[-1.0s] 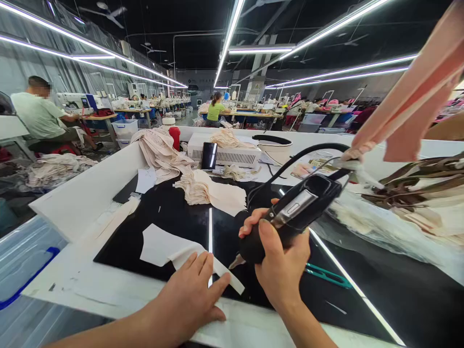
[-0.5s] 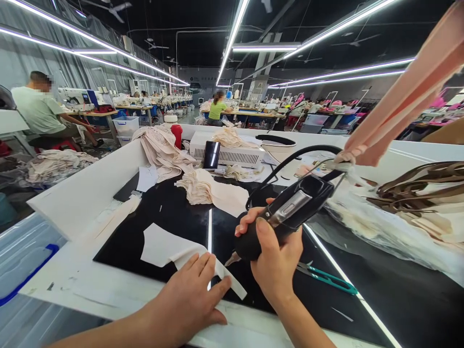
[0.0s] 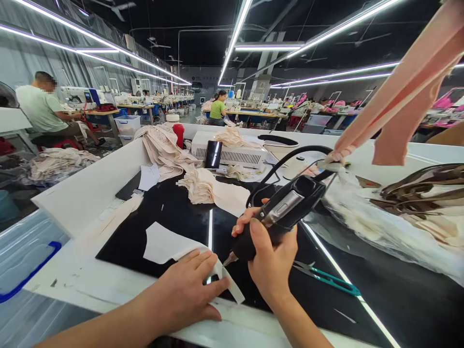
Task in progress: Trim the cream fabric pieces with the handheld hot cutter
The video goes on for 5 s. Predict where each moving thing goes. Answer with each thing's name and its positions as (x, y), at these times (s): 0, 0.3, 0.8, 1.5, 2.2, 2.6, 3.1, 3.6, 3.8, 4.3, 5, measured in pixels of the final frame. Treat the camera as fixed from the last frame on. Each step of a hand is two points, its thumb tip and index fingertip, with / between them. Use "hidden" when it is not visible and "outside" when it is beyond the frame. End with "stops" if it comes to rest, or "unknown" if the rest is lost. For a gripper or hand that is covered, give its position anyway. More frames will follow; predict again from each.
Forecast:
black handheld hot cutter: (280, 214) (280, 216) (282, 217) (273, 203) (272, 201) (310, 220) (332, 236) (328, 242) (330, 243) (334, 243) (332, 240)
curved cream fabric piece: (181, 247) (182, 246) (182, 245) (183, 244) (183, 244) (191, 257) (196, 269) stops
left hand: (219, 326)/(228, 281) (218, 315)/(225, 277) (219, 322)/(223, 279) (220, 322)/(224, 279) (208, 286)/(223, 268) (199, 258)/(203, 261) (205, 261)/(203, 266) (241, 298)/(236, 306) (235, 292)/(237, 296) (232, 293)/(235, 287) (227, 294)/(239, 290)
right hand: (248, 216)/(260, 213) (248, 216)/(261, 213) (249, 218)/(263, 210) (243, 206)/(256, 200) (242, 204)/(254, 199) (276, 220)/(285, 208) (292, 236)/(301, 221) (286, 244)/(297, 228) (288, 246)/(299, 230) (290, 245)/(298, 228) (288, 243)/(295, 227)

